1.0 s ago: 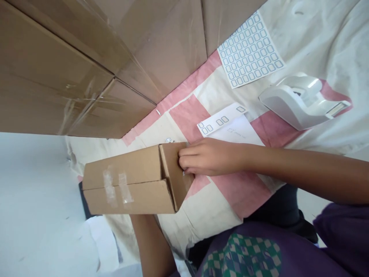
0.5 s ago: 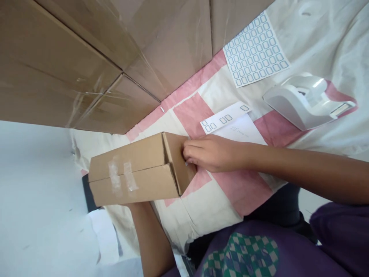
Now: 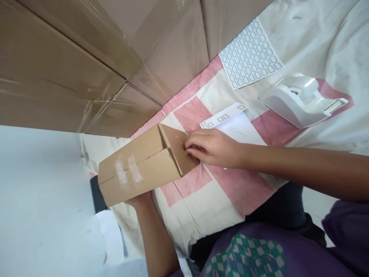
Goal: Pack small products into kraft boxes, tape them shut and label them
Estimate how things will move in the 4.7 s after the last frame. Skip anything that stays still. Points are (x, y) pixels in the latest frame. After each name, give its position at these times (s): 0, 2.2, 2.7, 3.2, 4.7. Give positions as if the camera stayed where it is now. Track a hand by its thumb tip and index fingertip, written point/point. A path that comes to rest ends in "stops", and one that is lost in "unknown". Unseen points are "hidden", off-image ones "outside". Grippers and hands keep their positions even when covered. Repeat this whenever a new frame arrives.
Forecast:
right hand: (189, 149)/(188, 152) (190, 146)/(189, 151) (190, 146)/(188, 151) (193, 145)/(192, 151) (193, 141)/(191, 144)

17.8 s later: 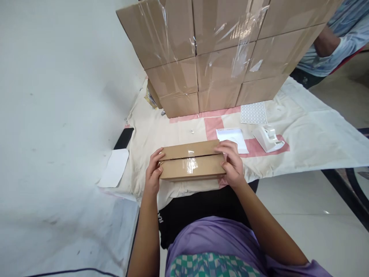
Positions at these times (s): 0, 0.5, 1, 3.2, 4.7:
kraft box with notched flaps: (191, 161) (192, 160) (193, 159) (173, 139) (173, 139)
left hand: (162, 167)/(162, 151) (165, 167)/(172, 157) (188, 177)/(186, 157) (268, 144)/(276, 121) (259, 134)/(260, 116)
right hand: (223, 162)/(214, 144) (222, 160)/(208, 156) (211, 163)/(205, 156) (270, 129)/(267, 133) (278, 125)/(277, 129)

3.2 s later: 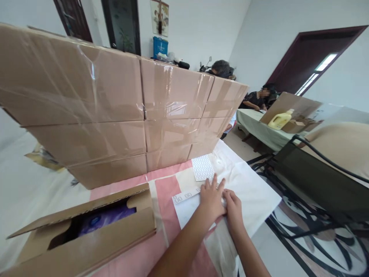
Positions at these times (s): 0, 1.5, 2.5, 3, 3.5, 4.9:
left hand: (226, 208)/(224, 179) (215, 194)/(211, 173) (223, 199)/(218, 174) stops
right hand: (224, 191)/(221, 194) (228, 185)/(228, 190) (223, 184)/(220, 184) (224, 184)/(221, 185) (224, 185)/(223, 191) (224, 196)/(231, 206)

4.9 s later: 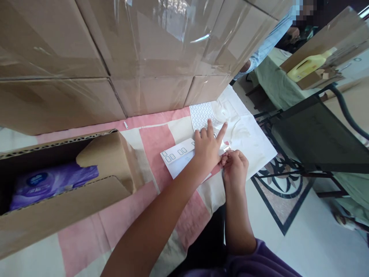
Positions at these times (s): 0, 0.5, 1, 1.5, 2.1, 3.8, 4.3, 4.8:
kraft box with notched flaps: (66, 190) (66, 190) (66, 190) (66, 190) (66, 190) (66, 190) (52, 183) (81, 177)
left hand: (226, 151)/(224, 122) (226, 152)/(225, 123) (225, 151)/(225, 122) (225, 152)/(225, 124) (225, 151)/(225, 125) (297, 190)/(272, 194) unknown
right hand: (228, 151)/(233, 160) (229, 150)/(232, 160) (227, 152)/(233, 160) (225, 152)/(232, 160) (238, 152)/(236, 162) unknown

